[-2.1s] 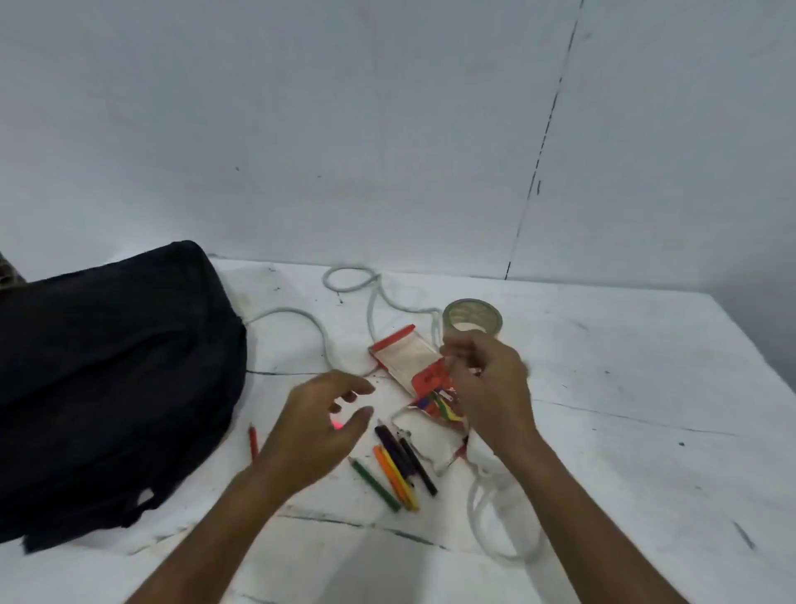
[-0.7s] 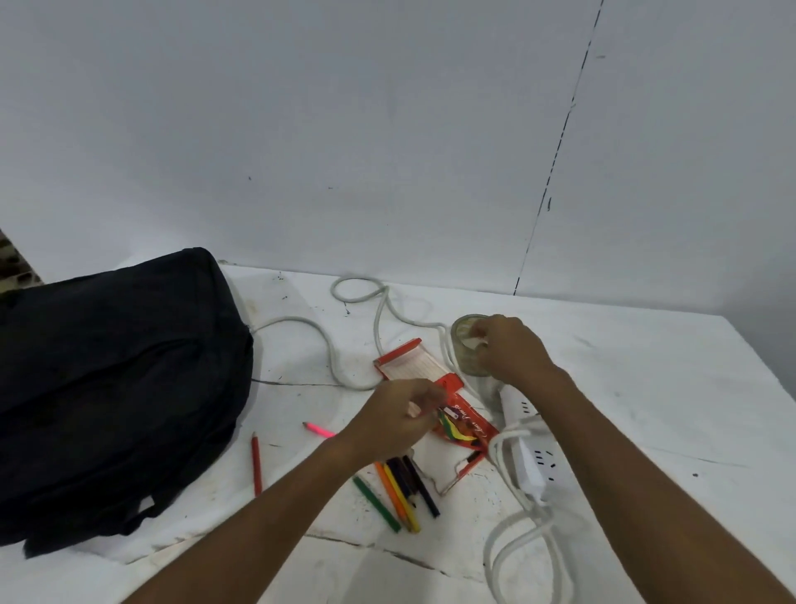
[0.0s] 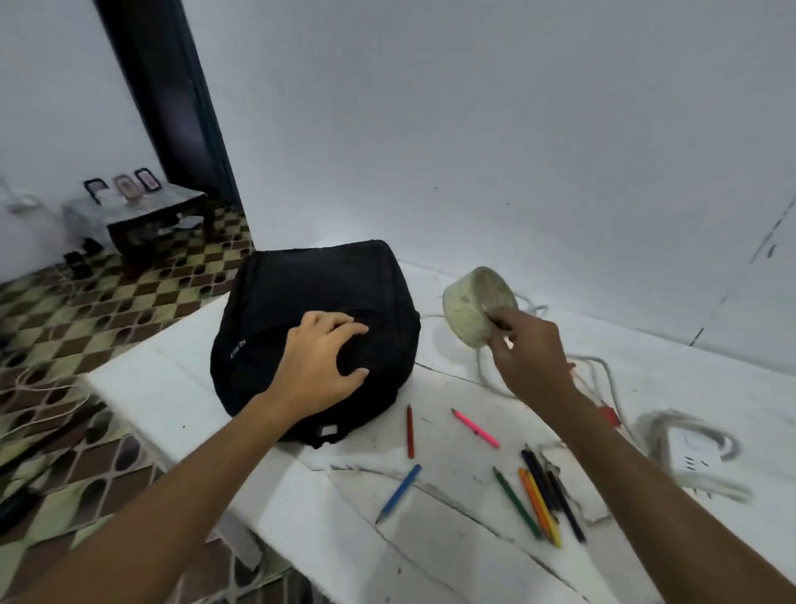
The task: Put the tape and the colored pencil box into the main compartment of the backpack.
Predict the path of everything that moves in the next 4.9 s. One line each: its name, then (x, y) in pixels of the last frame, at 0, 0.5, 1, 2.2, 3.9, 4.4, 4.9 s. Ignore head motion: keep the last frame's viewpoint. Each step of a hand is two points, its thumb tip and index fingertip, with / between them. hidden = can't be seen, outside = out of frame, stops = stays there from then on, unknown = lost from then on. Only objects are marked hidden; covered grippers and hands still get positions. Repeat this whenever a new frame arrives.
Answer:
black backpack: (317, 334) (312, 335) (308, 334) (290, 320) (273, 288) (277, 307) (279, 313)
roll of clear tape: (479, 306) (361, 301) (351, 292) (261, 302) hidden hidden hidden
left hand: (370, 370)/(363, 325) (310, 381)/(312, 367) (289, 234)/(291, 242) (282, 198)/(294, 202) (286, 208)/(297, 210) (291, 209)/(301, 211) (286, 213)/(296, 213)
right hand: (494, 336)/(484, 317) (375, 329)/(374, 312) (346, 317)/(374, 275) (259, 295)/(262, 290) unknown

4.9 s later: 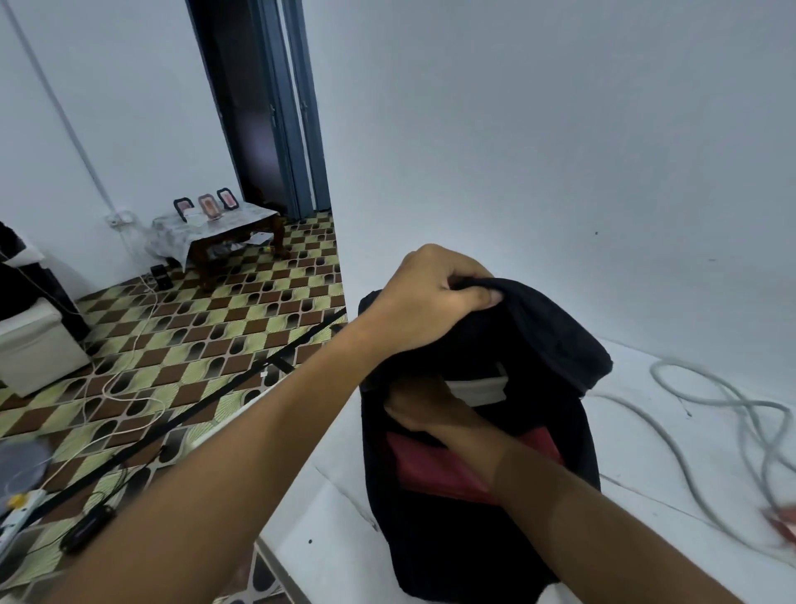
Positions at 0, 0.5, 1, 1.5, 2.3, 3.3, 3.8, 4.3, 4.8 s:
black backpack: (479, 436) (484, 441) (508, 460) stops
red colored pencil box: (785, 521) (785, 521) (785, 521) (785, 521) outside outside outside outside outside
left hand: (491, 292)/(500, 291) (462, 475)/(471, 457) outside outside outside outside outside (768, 482)/(783, 491) outside
right hand: (392, 397)/(397, 395) (563, 580)/(539, 561) outside outside outside outside outside outside outside

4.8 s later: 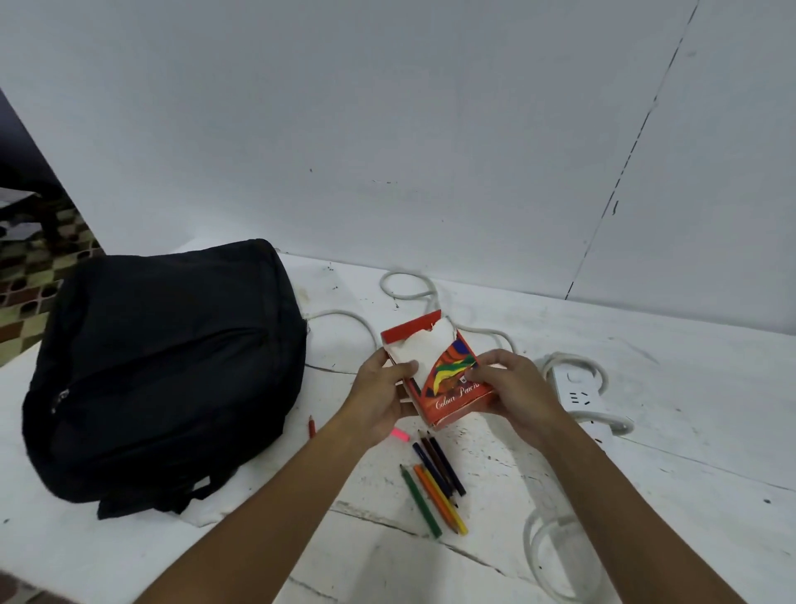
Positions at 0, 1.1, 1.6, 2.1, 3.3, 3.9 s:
black backpack: (168, 374) (160, 377) (120, 359) (115, 347) (118, 358) (121, 361)
red colored pencil box: (438, 371) (79, 520) outside (24, 328) (82, 322) (52, 311)
left hand: (418, 363)/(419, 348) (110, 333)/(108, 344) (39, 196)/(64, 209) (40, 180)/(70, 188) (49, 196)/(75, 208) (54, 207)/(83, 217)
right hand: (464, 375)/(470, 366) (273, 435)/(268, 431) (169, 346)/(163, 344) (128, 310)/(127, 318) (206, 320)/(203, 321) (178, 321)/(171, 313)

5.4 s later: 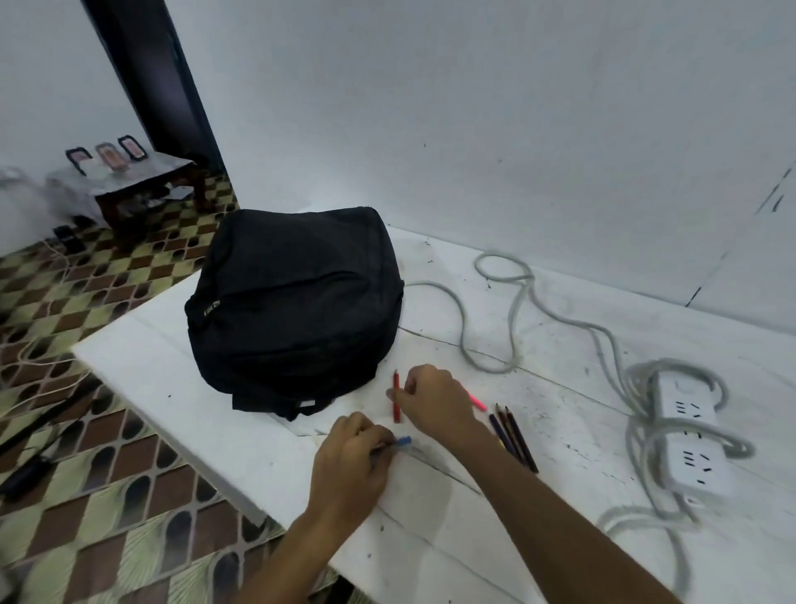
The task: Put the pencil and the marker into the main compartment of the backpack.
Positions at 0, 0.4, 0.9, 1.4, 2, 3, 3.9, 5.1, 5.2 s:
light blue pencil: (396, 443) (369, 442) (398, 423) (398, 439) (402, 446) (385, 433) (399, 437) (427, 451) (427, 457)
red pencil: (396, 396) (393, 388) (426, 404) (411, 425) (406, 435) (389, 431) (404, 437) (427, 432) (435, 450)
neon pink pencil: (476, 402) (476, 402) (476, 402) (476, 402) (476, 402) (387, 415) (411, 436) (442, 449) (444, 449)
left hand: (393, 444)/(392, 444) (382, 440)/(384, 437) (407, 426)/(364, 370) (395, 437)/(410, 422) (402, 444)/(411, 431) (383, 429)/(393, 418) (406, 426)/(416, 422) (438, 435)/(452, 437) (443, 435)/(460, 433)
right hand: (390, 387)/(410, 396) (394, 395)/(407, 400) (427, 408)/(425, 425) (419, 438)/(411, 430) (413, 448)/(405, 432) (397, 420)/(392, 418) (412, 427)/(408, 431) (446, 433)/(448, 440) (445, 431)/(444, 439)

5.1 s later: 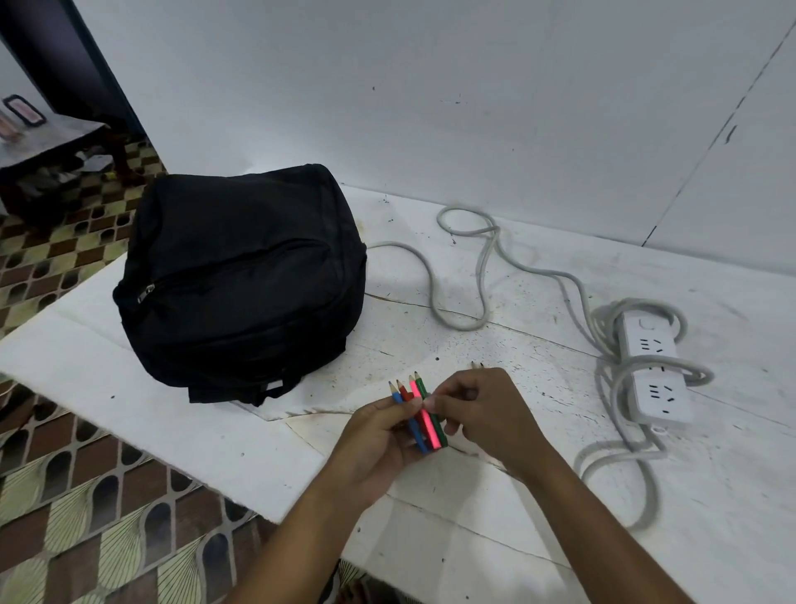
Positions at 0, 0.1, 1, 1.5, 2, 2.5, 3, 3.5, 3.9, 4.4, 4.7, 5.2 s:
light blue pencil: (409, 420) (410, 425) (414, 435) (410, 433) (418, 438) (417, 436) (418, 438) (408, 431) (407, 431) hidden hidden hidden
red pencil: (408, 400) (418, 417) hidden hidden hidden hidden hidden hidden hidden hidden hidden hidden
neon pink pencil: (424, 415) (426, 414) (418, 429) (419, 431) (422, 431) (421, 426) (421, 428) (415, 428) (414, 428) (410, 437) (404, 432) (411, 424)
green pencil: (432, 411) (435, 410) (436, 429) (440, 451) (441, 434) (444, 427) (439, 427) (434, 437) (440, 458) hidden hidden hidden
orange pencil: hidden hidden (471, 406) (429, 429) (436, 423) (438, 420) (435, 421) (434, 427) (434, 432) (427, 427) (423, 418) (438, 424)
yellow pencil: hidden hidden hidden hidden (496, 419) (469, 400) (440, 419) (443, 426) (434, 425) (422, 434) (419, 427) (429, 424)
dark blue pencil: (478, 392) (478, 392) (478, 392) (478, 392) (478, 392) (478, 392) (476, 382) (433, 385) (423, 427) (417, 436) (411, 431) (419, 425)
brown pencil: (485, 386) (485, 386) (485, 386) (485, 386) (485, 386) (485, 386) (485, 386) (485, 386) (485, 386) (484, 373) (487, 388) (442, 418)
left hand: (420, 401)/(434, 402) (425, 401)/(441, 397) (432, 378)/(443, 391) (417, 372)/(458, 397) (443, 382)/(434, 399) (435, 375)/(461, 388) (443, 381)/(447, 390) (408, 368)/(458, 390) (419, 365)/(447, 389) (436, 397)/(449, 392) (431, 378)/(446, 383) (416, 361)/(456, 374)
right hand: (428, 400)/(430, 406) (427, 398)/(426, 406) (477, 410)/(483, 415) (449, 417)/(431, 423) (495, 429)/(505, 421) (469, 406)/(480, 420) (478, 395)/(489, 396) (451, 383)/(431, 383) (487, 345)/(460, 342) (476, 371)/(489, 374) (475, 365)/(487, 377) (426, 376)/(435, 395)

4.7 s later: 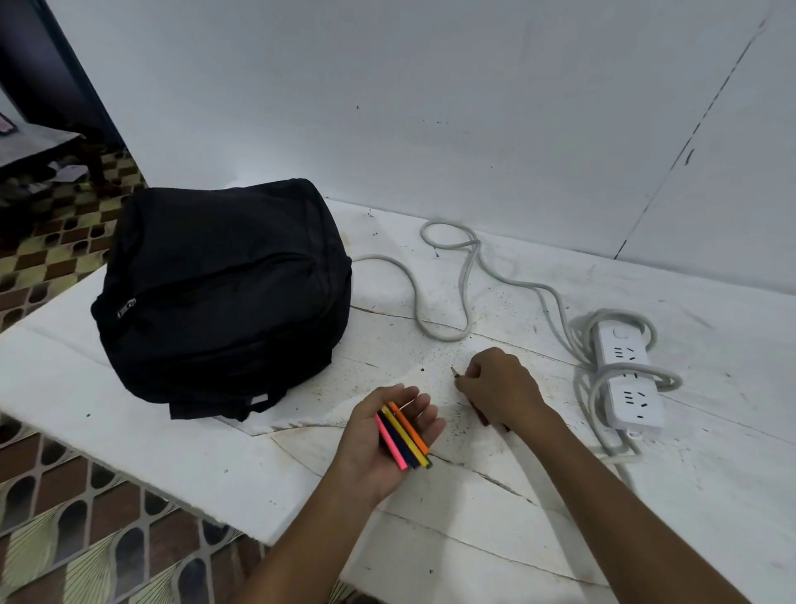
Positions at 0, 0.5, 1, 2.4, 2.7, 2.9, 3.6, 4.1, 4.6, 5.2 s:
black backpack: (224, 296) (224, 296) (224, 296) (224, 296) (224, 296) (224, 296) (221, 299) (191, 279) (173, 258) (173, 266)
neon pink pencil: (391, 443) (397, 436) (404, 449) (424, 392) (432, 408) (423, 392) (304, 361) (225, 285) (142, 249) hidden
orange pencil: (409, 428) (424, 434) hidden hidden hidden hidden hidden hidden hidden hidden
brown pencil: (471, 397) (427, 428) hidden hidden hidden hidden hidden hidden hidden hidden
black pencil: (505, 427) (498, 415) (492, 403) hidden hidden hidden hidden hidden hidden hidden
left hand: (416, 389)/(431, 394) (402, 372)/(441, 384) (432, 402)/(438, 402) (443, 354)/(443, 374) (462, 362)/(458, 375) (460, 367)/(459, 386) (196, 348)/(208, 326) (119, 116)/(142, 119) (109, 80)/(140, 85) (120, 93)/(140, 92)
right hand: (459, 376)/(471, 387) (412, 387)/(420, 405) (478, 402)/(500, 403) (424, 438)/(416, 434) (418, 428)/(424, 439) (410, 416)/(408, 438) (284, 401)/(294, 409) (229, 305)/(244, 309) (151, 277)/(153, 275) (144, 260)/(134, 261)

